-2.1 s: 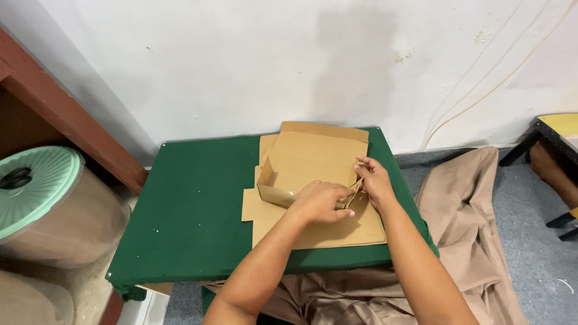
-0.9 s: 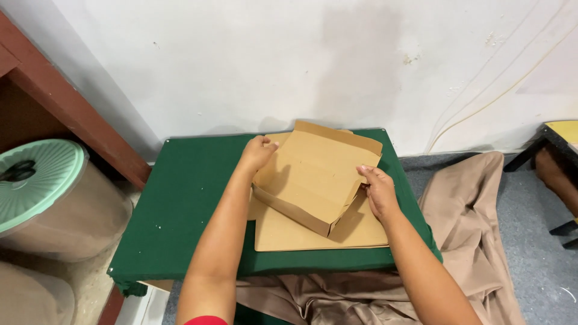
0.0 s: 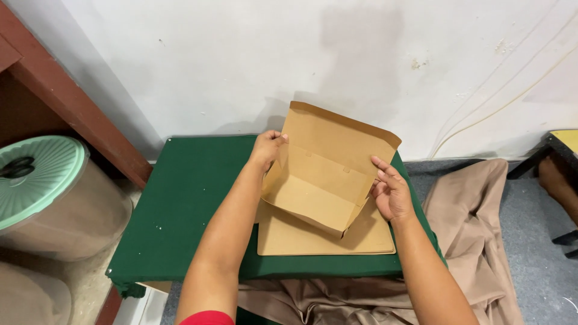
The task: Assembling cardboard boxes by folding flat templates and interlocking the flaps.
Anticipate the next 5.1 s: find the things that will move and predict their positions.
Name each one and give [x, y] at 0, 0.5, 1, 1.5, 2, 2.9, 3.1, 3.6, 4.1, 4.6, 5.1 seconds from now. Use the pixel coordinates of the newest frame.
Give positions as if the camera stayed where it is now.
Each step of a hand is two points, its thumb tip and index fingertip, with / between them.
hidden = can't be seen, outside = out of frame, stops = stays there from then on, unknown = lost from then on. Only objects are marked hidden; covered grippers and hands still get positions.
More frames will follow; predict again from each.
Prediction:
brown cardboard box with hinged lid: [325, 176] [332, 179] [332, 173] [333, 180] [330, 173] [339, 175] stops
left hand: [286, 137]/[285, 139] [285, 151]/[281, 149] [279, 136]/[281, 142] [280, 146]/[279, 149] [275, 146]/[265, 138] [303, 173]/[297, 146] [300, 175]/[296, 148] [296, 175]/[296, 157] [293, 160]/[290, 149] [293, 161]/[287, 142] [298, 168]/[287, 136]
right hand: [379, 174]/[376, 159] [385, 165]/[380, 156] [373, 151]/[376, 143] [373, 160]/[374, 153] [365, 174]/[366, 153] [360, 178]/[367, 147] [361, 178]/[367, 148] [373, 174]/[376, 145] [392, 160]/[380, 143] [394, 153]/[383, 145] [383, 167]/[383, 148]

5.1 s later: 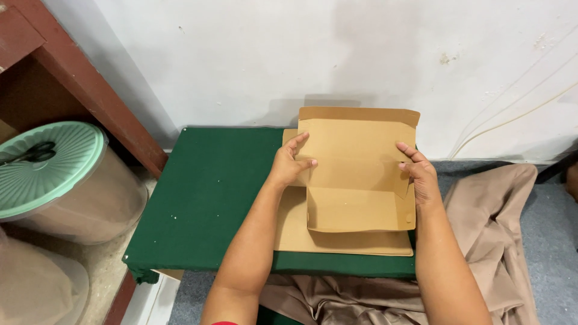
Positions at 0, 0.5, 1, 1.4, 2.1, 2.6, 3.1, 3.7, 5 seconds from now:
brown cardboard box with hinged lid: [359, 173] [356, 179] [355, 182] [354, 180] [350, 193] [349, 197] [351, 202] [352, 203] [362, 198]
left hand: [315, 165]/[305, 131] [314, 160]/[306, 146] [311, 162]/[296, 139] [289, 140]/[310, 152] [309, 161]/[320, 159] [325, 162]/[322, 161] [334, 178]/[334, 162] [322, 178]/[323, 168] [323, 172]/[310, 144]
right hand: [404, 168]/[405, 148] [396, 168]/[402, 146] [390, 171]/[400, 150] [355, 190]/[358, 155] [342, 195]/[348, 157] [349, 188]/[354, 166] [355, 188]/[356, 172] [352, 191]/[354, 174] [356, 207]/[365, 163]

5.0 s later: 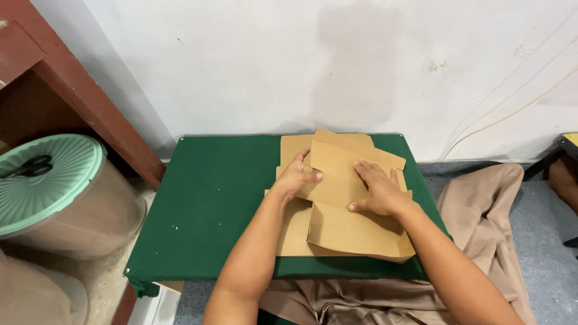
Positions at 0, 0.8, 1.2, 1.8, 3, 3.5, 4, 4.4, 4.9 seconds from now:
brown cardboard box with hinged lid: [356, 200] [345, 216] [349, 222] [348, 223] [341, 218] [347, 219] [350, 221] [349, 222] [355, 208]
left hand: [317, 176]/[304, 150] [326, 184]/[326, 169] [317, 185]/[319, 185] [322, 187]/[320, 180] [341, 213]/[342, 176] [338, 201]/[339, 177] [341, 203]/[342, 182] [341, 202]/[341, 184] [316, 184]/[313, 176]
right hand: [351, 209]/[357, 166] [348, 209]/[352, 193] [357, 215]/[362, 195] [393, 202]/[404, 186] [377, 177]/[374, 178] [392, 175]/[380, 171] [372, 191]/[377, 177] [372, 191]/[381, 182] [389, 175]/[404, 172]

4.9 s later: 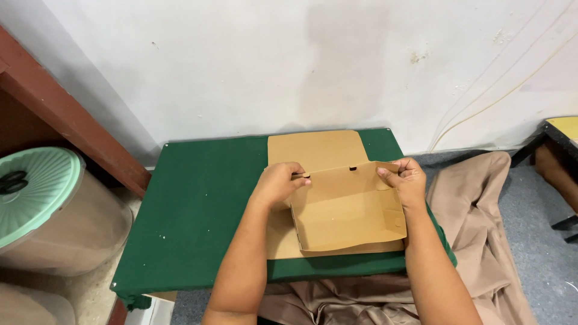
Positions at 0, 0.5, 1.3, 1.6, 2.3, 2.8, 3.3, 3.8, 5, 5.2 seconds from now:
brown cardboard box with hinged lid: [347, 207] [343, 204] [341, 187] [347, 171] [334, 179] [336, 180] [336, 180] [334, 179] [322, 184] [321, 182]
left hand: [305, 184]/[302, 176] [303, 179]/[300, 175] [320, 176]/[313, 172] [334, 198]/[322, 181] [359, 222]/[369, 207] [363, 226]/[370, 219] [363, 224]/[371, 216] [362, 220]/[367, 210] [367, 191]/[364, 187] [370, 191]/[367, 191]
right hand: [380, 171]/[395, 167] [381, 171]/[388, 167] [388, 168]/[394, 163] [399, 166]/[405, 160] [390, 166]/[394, 155] [400, 159]/[397, 168] [400, 162]/[391, 157] [388, 163]/[381, 164] [371, 181]/[372, 178] [371, 179]/[372, 173]

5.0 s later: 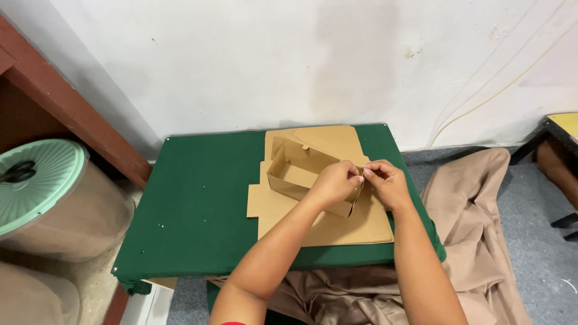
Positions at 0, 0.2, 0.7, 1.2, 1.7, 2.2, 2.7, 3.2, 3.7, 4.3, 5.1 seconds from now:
right hand: [363, 173]/[364, 171] [364, 172]/[364, 165] [366, 173]/[367, 165] [375, 170]/[377, 181] [370, 183]/[370, 186] [370, 184]/[366, 192] [373, 185]/[370, 188] [370, 187]/[371, 188] stops

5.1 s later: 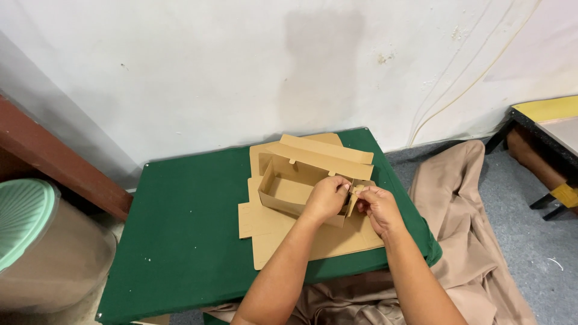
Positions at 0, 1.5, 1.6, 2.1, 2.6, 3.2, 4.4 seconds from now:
brown cardboard box with hinged lid: [309, 181] [309, 183] [307, 183] [306, 179] [328, 175] [341, 171] [350, 163]
left hand: [346, 189]/[351, 190] [332, 174]/[336, 170] [325, 170]/[330, 165] [325, 170]/[330, 166] [331, 174]/[336, 169] [291, 167]/[291, 162] [323, 178]/[324, 176]
right hand: [357, 194]/[359, 195] [332, 225]/[343, 189] [331, 223]/[343, 186] [336, 215]/[337, 192] [362, 197]/[371, 186] [385, 190]/[388, 176] [340, 201]/[346, 200]

